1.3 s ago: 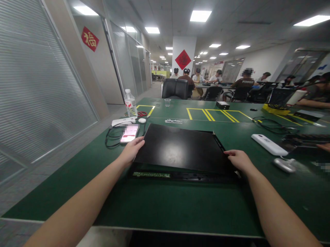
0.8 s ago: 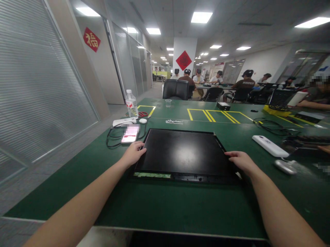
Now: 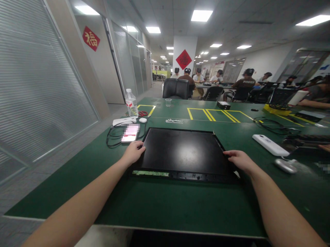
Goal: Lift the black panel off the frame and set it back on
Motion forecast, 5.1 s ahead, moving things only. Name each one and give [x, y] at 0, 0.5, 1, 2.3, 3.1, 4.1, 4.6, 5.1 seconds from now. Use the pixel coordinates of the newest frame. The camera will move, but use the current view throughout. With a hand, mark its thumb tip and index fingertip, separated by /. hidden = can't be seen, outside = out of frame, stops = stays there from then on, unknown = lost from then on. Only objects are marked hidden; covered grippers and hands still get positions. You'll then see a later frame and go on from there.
left hand: [146, 147]/[148, 148] [145, 148]/[146, 147] [145, 148]/[145, 143] [139, 147]/[137, 150] [146, 143]/[143, 142] [152, 144]/[150, 140] [148, 144]/[150, 141] [149, 142]/[149, 139]

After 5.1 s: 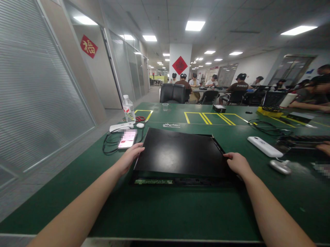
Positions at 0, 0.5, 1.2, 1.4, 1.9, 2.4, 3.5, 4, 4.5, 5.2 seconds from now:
black flat panel: [180, 152] [180, 150] [185, 141] [189, 146] [215, 139] [245, 140] hidden [243, 140] [232, 136] [188, 147]
left hand: [146, 148]/[146, 145] [148, 150]/[148, 142] [140, 144]/[142, 135] [140, 144]/[144, 137] [149, 151]/[149, 147] [150, 156]/[152, 152] [152, 160]/[155, 157] [152, 160]/[154, 157] [150, 154]/[151, 150] [138, 145]/[146, 140]
right hand: [230, 161]/[223, 157] [227, 157]/[223, 154] [235, 146]/[230, 141] [238, 150]/[235, 147] [246, 149]/[246, 144] [249, 149]/[261, 150] unknown

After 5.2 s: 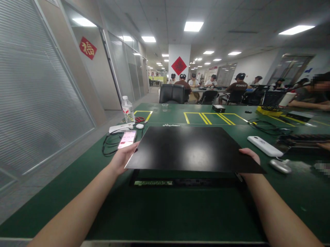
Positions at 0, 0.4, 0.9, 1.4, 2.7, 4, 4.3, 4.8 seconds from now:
black flat panel: [188, 148] [175, 148] [172, 147] [178, 151] [181, 154] stops
left hand: [138, 147]/[145, 141] [132, 144]/[138, 136] [133, 144]/[139, 136] [142, 151]/[144, 141] [146, 154]/[149, 145] [147, 156]/[149, 146] [147, 155]/[149, 146] [148, 156]/[148, 151]
right hand: [237, 151]/[230, 144] [224, 151]/[219, 149] [230, 146]/[224, 143] [231, 147]/[229, 148] [226, 149]/[224, 151] [224, 155]/[223, 156] [226, 154]/[224, 153] [225, 154]/[225, 154]

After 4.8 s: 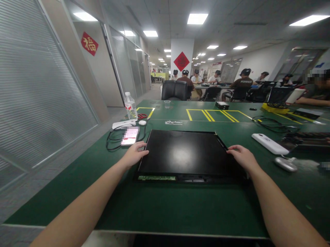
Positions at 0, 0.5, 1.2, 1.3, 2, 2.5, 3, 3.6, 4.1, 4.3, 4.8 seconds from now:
left hand: [151, 151]/[151, 147] [150, 154]/[151, 150] [150, 154]/[150, 148] [150, 154]/[150, 146] [146, 154]/[141, 156] [143, 153]/[141, 158] [143, 151]/[142, 156] [146, 146]/[141, 148] [147, 147]/[141, 146] [146, 145]/[141, 144] [148, 144]/[143, 141]
right hand: [229, 151]/[229, 151] [228, 151]/[229, 152] [228, 151]/[228, 152] [228, 151]/[228, 152] [243, 148]/[241, 145] [231, 155]/[227, 151] [233, 156]/[226, 152] stops

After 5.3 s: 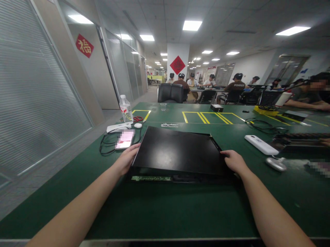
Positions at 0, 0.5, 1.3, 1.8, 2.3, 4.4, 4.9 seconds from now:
black flat panel: [179, 150] [179, 150] [179, 149] [179, 149] [179, 147] [242, 139] [245, 140]
left hand: [143, 150]/[143, 144] [144, 149]/[144, 143] [142, 145]/[145, 142] [145, 149]/[146, 141] [144, 150]/[147, 138] [149, 156]/[150, 153] [149, 156]/[149, 153]
right hand: [228, 159]/[220, 153] [228, 159]/[220, 153] [228, 159]/[220, 153] [228, 159]/[220, 153] [223, 156]/[220, 152] [251, 147]/[260, 149] [252, 149]/[262, 149]

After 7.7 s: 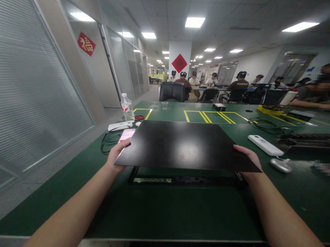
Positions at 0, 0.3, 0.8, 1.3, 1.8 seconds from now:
black flat panel: [185, 144] [175, 145] [168, 144] [169, 145] [173, 147]
left hand: [132, 142]/[136, 136] [126, 141]/[129, 137] [125, 140]/[129, 136] [130, 142]/[136, 134] [135, 144]/[139, 138]
right hand: [232, 149]/[229, 145] [227, 151]/[221, 146] [227, 148]/[220, 144] [227, 147]/[226, 147] [229, 147]/[230, 149]

